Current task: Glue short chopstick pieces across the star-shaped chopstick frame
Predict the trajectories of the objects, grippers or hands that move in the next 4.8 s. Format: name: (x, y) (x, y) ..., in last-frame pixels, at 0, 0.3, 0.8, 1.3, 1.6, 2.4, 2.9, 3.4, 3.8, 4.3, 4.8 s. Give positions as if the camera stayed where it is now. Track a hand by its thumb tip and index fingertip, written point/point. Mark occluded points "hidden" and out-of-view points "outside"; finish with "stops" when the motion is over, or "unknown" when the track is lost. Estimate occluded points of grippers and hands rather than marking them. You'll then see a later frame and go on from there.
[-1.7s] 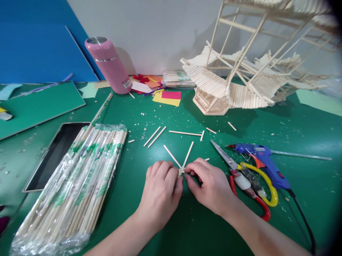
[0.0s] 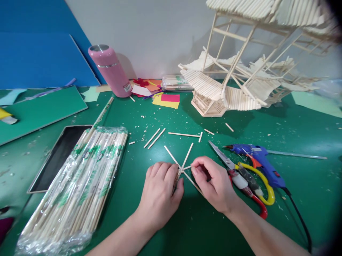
short chopstick piece: hidden (158, 191) (158, 191) (166, 197) (189, 204) (182, 171) (185, 175) (190, 174) (189, 182) (187, 207) (187, 207)
tiny chopstick piece: (132, 143) (132, 143) (132, 143) (132, 143) (132, 143) (132, 143) (132, 143) (132, 143) (149, 159) (186, 194) (187, 190)
left hand: (180, 177)/(181, 170) (155, 167)/(157, 157) (153, 205)/(153, 200) (161, 208)/(162, 215) (187, 219)/(186, 226) (171, 175)/(176, 173) (172, 178)/(176, 176) (125, 143)/(124, 149) (135, 145)/(134, 154) (187, 192)/(187, 196) (188, 192)/(190, 201)
right hand: (195, 172)/(192, 172) (207, 168)/(219, 178) (215, 163)/(215, 164) (229, 167)/(224, 160) (201, 201)/(193, 193) (200, 175)/(193, 171) (193, 177)/(188, 175) (196, 180)/(193, 180) (195, 189)/(191, 189) (191, 208)/(189, 203) (195, 195)/(190, 194)

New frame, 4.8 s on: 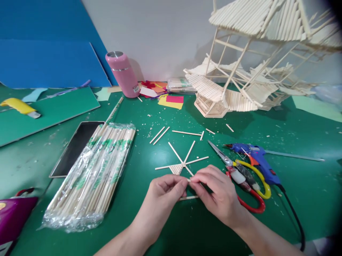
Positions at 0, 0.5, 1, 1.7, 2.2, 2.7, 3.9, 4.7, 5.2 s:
tiny chopstick piece: (188, 180) (184, 167) stops
left hand: (189, 180)/(191, 188) (178, 171)/(182, 164) (178, 173)/(183, 166) stops
right hand: (195, 183)/(191, 182) (189, 170)/(186, 170) (188, 170)/(185, 170) (188, 169)/(185, 169) (189, 170)/(188, 167) (191, 170)/(189, 170) (191, 169)/(188, 170) (191, 170)/(189, 170) (192, 170)/(188, 166)

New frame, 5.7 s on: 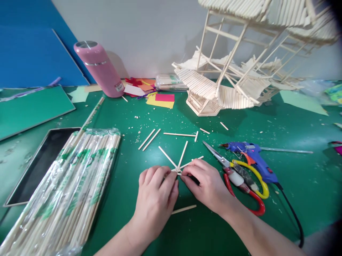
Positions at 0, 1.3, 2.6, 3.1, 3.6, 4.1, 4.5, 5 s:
blue hot glue gun: (254, 154) (254, 154) (228, 179) (221, 184) stops
tiny chopstick piece: (179, 174) (188, 198) hidden hidden hidden hidden hidden hidden
left hand: (175, 180)/(178, 176) (186, 205)/(190, 205) (185, 206)/(185, 207) stops
right hand: (184, 176)/(183, 179) (255, 169)/(259, 161) (230, 198)/(221, 187) (223, 204)/(215, 191) stops

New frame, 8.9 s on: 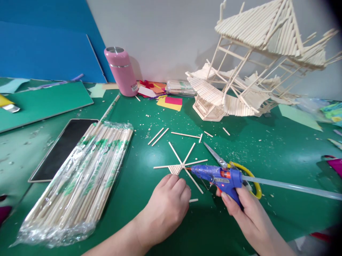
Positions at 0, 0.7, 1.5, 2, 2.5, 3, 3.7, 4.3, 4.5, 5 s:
blue hot glue gun: (224, 178) (225, 177) (225, 176) (226, 174) (250, 156) (247, 154) stops
tiny chopstick piece: hidden hidden hidden hidden hidden (189, 184) (185, 179) (184, 168) stops
left hand: (187, 197)/(186, 200) (187, 197)/(186, 201) (186, 196)/(186, 200) (187, 195)/(186, 200) (186, 193)/(187, 197) (187, 186)/(189, 188) (182, 183)/(185, 184) (181, 182)/(181, 188) stops
right hand: (225, 196)/(219, 183) (224, 196)/(219, 180) (224, 194)/(219, 188) (227, 188)/(218, 180) (246, 171)/(244, 168) (227, 176)/(224, 167) (190, 179)/(187, 180) (189, 171)/(187, 173) (189, 171)/(187, 174) (188, 171)/(185, 173)

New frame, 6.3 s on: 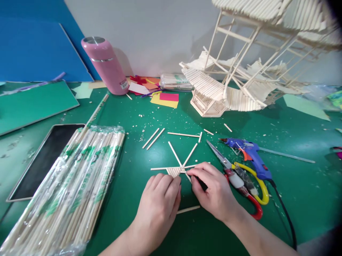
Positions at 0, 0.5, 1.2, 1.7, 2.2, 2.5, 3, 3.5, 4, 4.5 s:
left hand: (178, 188)/(183, 183) (176, 186)/(182, 180) (178, 188)/(184, 178) (175, 186)/(184, 173) (176, 186)/(185, 172) (176, 186)/(185, 172) (176, 187)/(185, 174) stops

